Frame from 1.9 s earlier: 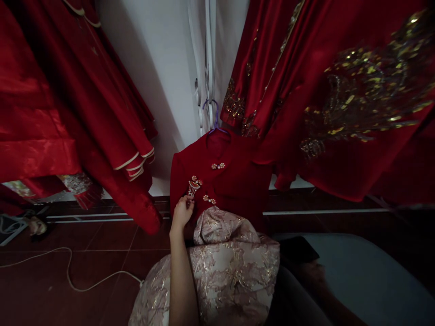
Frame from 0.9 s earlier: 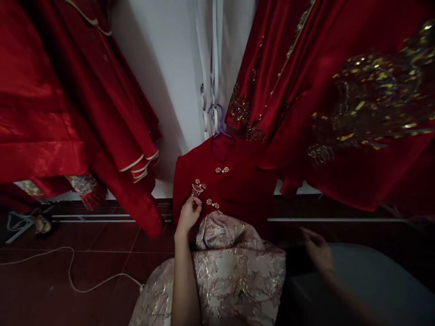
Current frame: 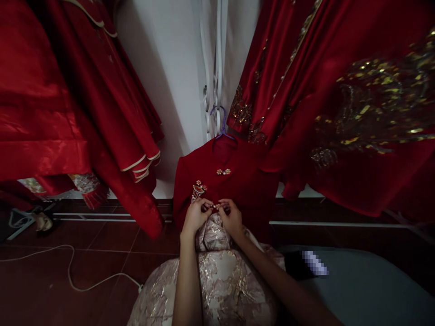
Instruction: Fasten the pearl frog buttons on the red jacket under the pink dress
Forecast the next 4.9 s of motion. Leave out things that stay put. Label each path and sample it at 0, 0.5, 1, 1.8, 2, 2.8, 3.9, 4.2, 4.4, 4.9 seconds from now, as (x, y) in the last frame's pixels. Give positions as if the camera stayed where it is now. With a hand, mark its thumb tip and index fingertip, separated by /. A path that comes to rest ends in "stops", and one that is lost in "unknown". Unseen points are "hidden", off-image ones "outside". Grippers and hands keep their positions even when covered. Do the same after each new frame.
left hand: (211, 210)/(213, 206) (212, 211)/(215, 206) (213, 211)/(215, 208) (213, 211)/(215, 209) (213, 211)/(216, 208) (201, 186)/(205, 185) (227, 174)/(228, 172) (227, 176)/(227, 175) (227, 174)/(226, 173) (225, 171)/(223, 171)
right hand: (221, 208)/(220, 203) (222, 208)/(219, 205) (220, 209)/(219, 206) (223, 208)/(220, 208) (221, 212)/(219, 206) (224, 214)/(221, 208) (222, 215)/(220, 209) (222, 214)/(220, 209) (222, 214)/(220, 209) (227, 200)/(226, 193)

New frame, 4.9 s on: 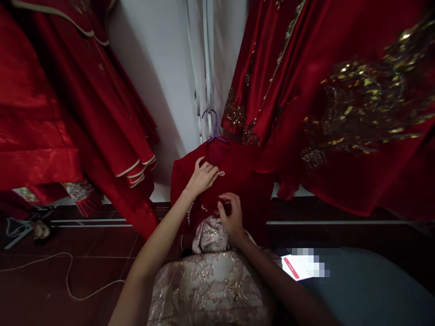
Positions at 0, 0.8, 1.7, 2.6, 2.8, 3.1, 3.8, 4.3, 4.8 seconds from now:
red jacket with pearl buttons: (224, 182) (217, 158) (174, 232) stops
pink brocade dress: (213, 275) (213, 275) (224, 245) (225, 248) stops
left hand: (219, 173)/(217, 174) (175, 162)/(175, 156) (189, 159)/(190, 161) (214, 184)/(216, 182) (213, 192)/(215, 190) (212, 193)/(214, 191) (213, 193)/(215, 189) (218, 189)/(221, 186) (213, 178)/(211, 186)
right hand: (221, 202)/(220, 195) (249, 148)/(257, 156) (260, 154)/(257, 153) (272, 166)/(272, 162) (283, 167)/(283, 163) (283, 165)/(283, 161) (291, 162)/(290, 158) (256, 153)/(254, 152) (265, 150)/(265, 147)

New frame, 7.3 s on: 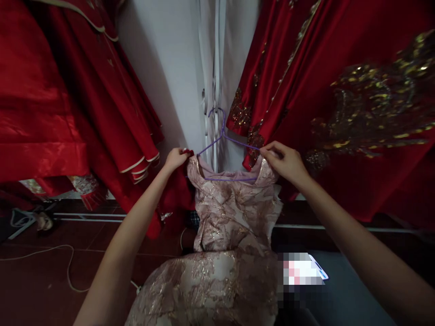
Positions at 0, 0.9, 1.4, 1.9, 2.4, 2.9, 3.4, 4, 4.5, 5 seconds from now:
red jacket with pearl buttons: (175, 195) (183, 182) (205, 156) (222, 162) (222, 164) (223, 160) (222, 167) (222, 173) stops
pink brocade dress: (228, 249) (226, 248) (224, 261) stops
left hand: (192, 153)/(191, 154) (202, 142)/(208, 143) (202, 143)/(205, 143) (201, 150)/(201, 146) (201, 152)/(200, 147) (190, 152)/(191, 146) (223, 178)/(224, 174) (219, 184)/(217, 182) (222, 182)/(223, 176) (219, 183)/(219, 181)
right hand: (262, 151)/(262, 152) (219, 160)/(216, 164) (229, 157)/(228, 153) (296, 150)/(291, 150) unknown

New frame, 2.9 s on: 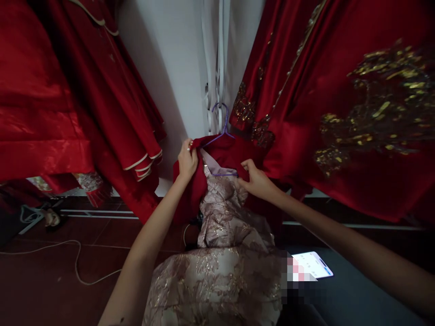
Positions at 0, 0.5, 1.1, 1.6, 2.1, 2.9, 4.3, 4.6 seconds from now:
red jacket with pearl buttons: (230, 156) (227, 163) (227, 171) (228, 169) stops
left hand: (193, 149)/(194, 143) (227, 175)/(228, 171) (223, 181)/(221, 179) (226, 179)/(227, 173) (223, 181)/(223, 178) (223, 180)/(223, 179) (230, 178)/(229, 178) (230, 178)/(230, 179)
right hand: (237, 179)/(239, 169) (236, 174)/(235, 164) (234, 185)/(236, 176) (234, 184)/(234, 179) (234, 179)/(234, 174) (230, 180)/(230, 175) (233, 177)/(231, 165) (233, 176)/(231, 165)

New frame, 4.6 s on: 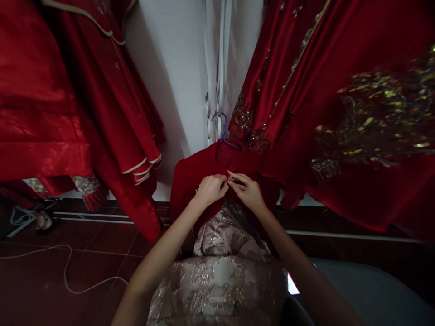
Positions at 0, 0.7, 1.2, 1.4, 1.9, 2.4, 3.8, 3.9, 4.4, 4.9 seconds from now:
red jacket with pearl buttons: (225, 174) (226, 181) (226, 181) (224, 181) (225, 182) (224, 183) (224, 182) (224, 183) (223, 179) (223, 179)
left hand: (228, 185)/(227, 186) (225, 202)/(224, 195) (261, 226)/(254, 203) (263, 218)/(264, 210) (212, 194)/(216, 197) (216, 201)/(213, 195) (206, 194)/(198, 190) (206, 193)/(199, 190) (203, 190)/(201, 187) (203, 193)/(203, 189)
right hand: (230, 184)/(228, 172) (245, 202)/(245, 198) (247, 195)/(245, 196) (246, 196)/(244, 196) (245, 209)/(244, 209) (238, 210)/(239, 205) (219, 204)/(222, 203) (219, 201)/(220, 200) (206, 187)/(208, 186) (208, 187)/(209, 186)

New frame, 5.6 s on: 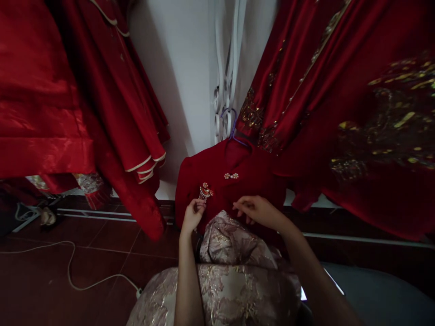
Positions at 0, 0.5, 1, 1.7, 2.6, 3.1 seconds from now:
left hand: (205, 207)/(205, 203) (207, 214)/(208, 207) (206, 213)/(205, 207) (224, 215)/(227, 210) (221, 211)/(222, 210) (218, 211)/(213, 207)
right hand: (236, 204)/(235, 210) (233, 215)/(236, 208) (237, 211)/(238, 210) (235, 206)/(236, 204) (227, 207)/(225, 203) (237, 208)/(237, 206)

